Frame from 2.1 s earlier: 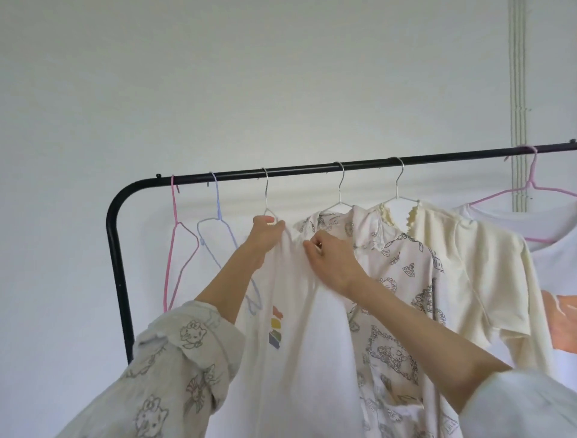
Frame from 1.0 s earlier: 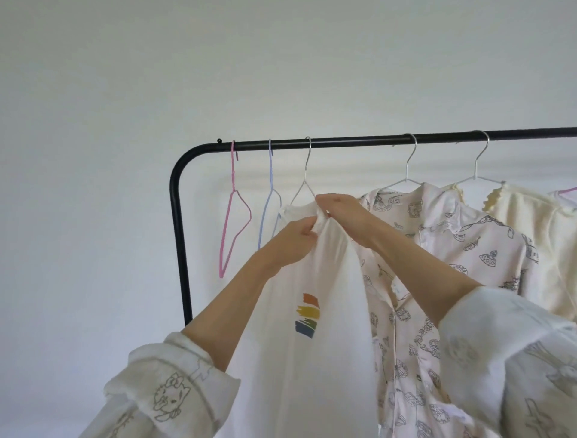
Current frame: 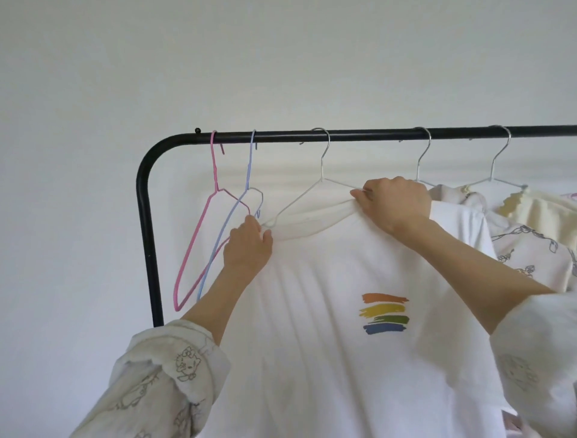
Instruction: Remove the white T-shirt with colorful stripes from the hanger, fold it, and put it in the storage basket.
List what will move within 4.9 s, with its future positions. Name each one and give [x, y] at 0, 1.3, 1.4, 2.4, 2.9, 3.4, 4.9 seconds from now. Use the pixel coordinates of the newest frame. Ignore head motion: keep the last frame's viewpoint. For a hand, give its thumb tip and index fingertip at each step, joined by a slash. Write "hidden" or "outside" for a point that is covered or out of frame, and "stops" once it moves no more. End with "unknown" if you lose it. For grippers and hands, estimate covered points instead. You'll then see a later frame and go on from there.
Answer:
white T-shirt with colorful stripes: [356, 325] [329, 311] [330, 311] [345, 312] [348, 313] [359, 318] [371, 308]
white wire hanger: [322, 190] [330, 184] [329, 184] [333, 184] [334, 183] [337, 184] [341, 182]
left hand: [265, 228]/[256, 230] [233, 243]/[236, 246] [235, 245]/[239, 245] [247, 268]/[249, 259] [250, 267]/[253, 259] [254, 263]/[255, 262] [269, 270]/[271, 268]
right hand: [357, 183]/[369, 196] [281, 229]/[291, 229] [280, 226]/[291, 226] [280, 223]/[292, 218] [285, 227]/[295, 227] [291, 230]/[301, 230] [308, 230]/[311, 239]

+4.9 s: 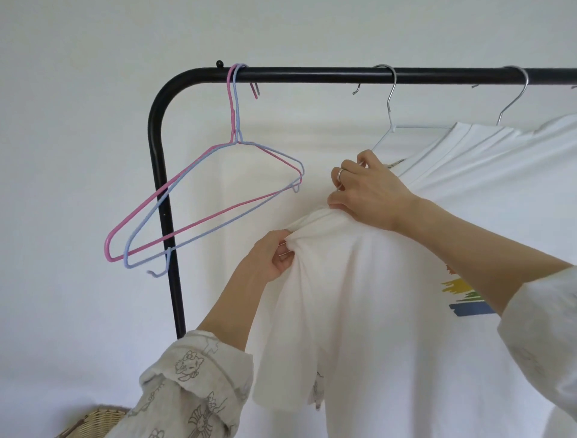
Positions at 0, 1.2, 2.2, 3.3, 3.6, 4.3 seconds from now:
white T-shirt with colorful stripes: [415, 289] [294, 381] hidden hidden hidden hidden
white wire hanger: [393, 136] [381, 160] hidden hidden hidden hidden
left hand: [293, 237]/[297, 236] [311, 262]/[329, 256] unknown
right hand: [343, 194]/[346, 206] [350, 285]/[353, 290] unknown

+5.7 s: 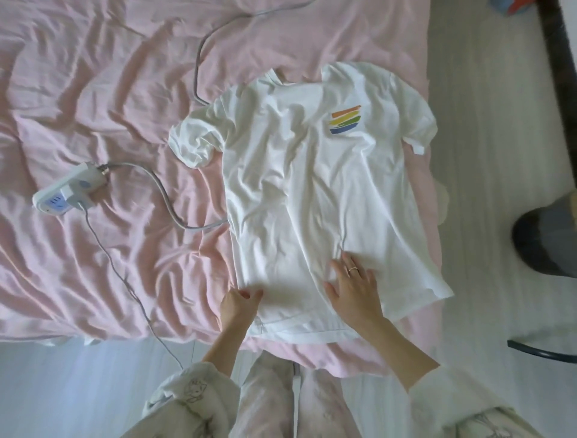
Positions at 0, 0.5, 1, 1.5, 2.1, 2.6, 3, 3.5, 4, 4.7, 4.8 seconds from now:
white T-shirt with colorful stripes: [316, 203] [318, 205] [315, 206] [316, 201] [319, 198] [321, 201] [320, 203] [320, 203] [319, 181] [318, 170] [315, 164]
left hand: [262, 289]/[254, 300] [247, 309]/[249, 315] [205, 319]/[220, 317] [243, 320]/[245, 327] [239, 328]/[242, 321] [233, 347]/[227, 333] [211, 289]/[219, 279] [188, 185]/[193, 185] [192, 152]/[197, 148] [178, 133]/[184, 131] [160, 118]/[158, 101]
right hand: [325, 287]/[333, 275] [307, 312]/[323, 261] [323, 296]/[324, 267] [368, 286]/[370, 279] [441, 272]/[441, 280] [434, 305]/[432, 311] [409, 249]/[415, 236] [291, 175]/[291, 162] [228, 148]/[227, 126] [225, 136]/[222, 129] [227, 137]/[224, 128]

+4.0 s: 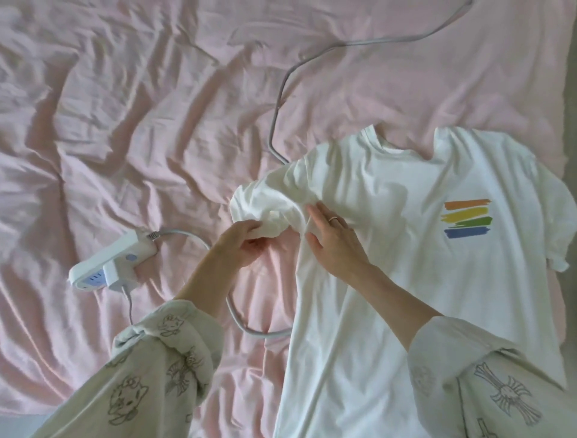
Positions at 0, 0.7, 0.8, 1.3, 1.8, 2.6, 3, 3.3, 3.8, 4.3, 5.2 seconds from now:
white T-shirt with colorful stripes: [419, 289] [421, 275] [422, 271] [419, 275] [425, 278] [419, 283] [423, 281] [444, 295] [420, 335] [428, 349] [550, 418]
left hand: [260, 223]/[266, 220] [248, 201]/[254, 195] [230, 183]/[230, 161] [237, 203]/[236, 216] [321, 182]/[320, 169] [474, 227]/[473, 198] [484, 232]/[484, 200] [463, 253]/[467, 220] [415, 370]/[417, 330] outside outside
right hand: [310, 231]/[309, 200] [307, 213]/[300, 199] [308, 213]/[302, 197] [307, 216]/[300, 196] [365, 210]/[353, 202] [551, 237]/[559, 241] outside [564, 196]/[556, 180] [483, 382]/[461, 344] outside outside

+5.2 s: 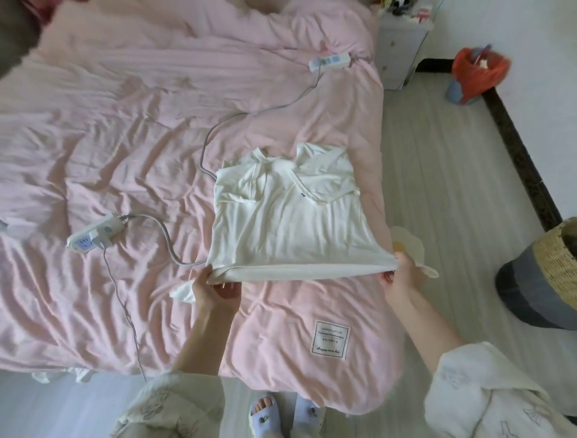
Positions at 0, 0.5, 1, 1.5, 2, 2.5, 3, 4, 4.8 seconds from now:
white T-shirt with colorful stripes: [293, 221] [281, 182] [281, 184] [286, 190] [286, 181] [317, 178] [326, 183] [329, 122] [310, 210]
left hand: [216, 264]/[216, 263] [205, 162]/[204, 162] [232, 181]/[236, 181] [246, 212]/[256, 230] [231, 184]/[234, 184] [332, 201]/[339, 201] [301, 210]/[290, 212] [290, 87]/[295, 88] [277, 233]/[278, 232]
right hand: [392, 256]/[394, 257] [359, 143]/[357, 145] [322, 156]/[321, 159] [287, 220]/[287, 214] [299, 201]/[300, 193] [342, 183]/[339, 192] [364, 193]/[364, 197] [359, 93]/[358, 92] [345, 230]/[347, 223]

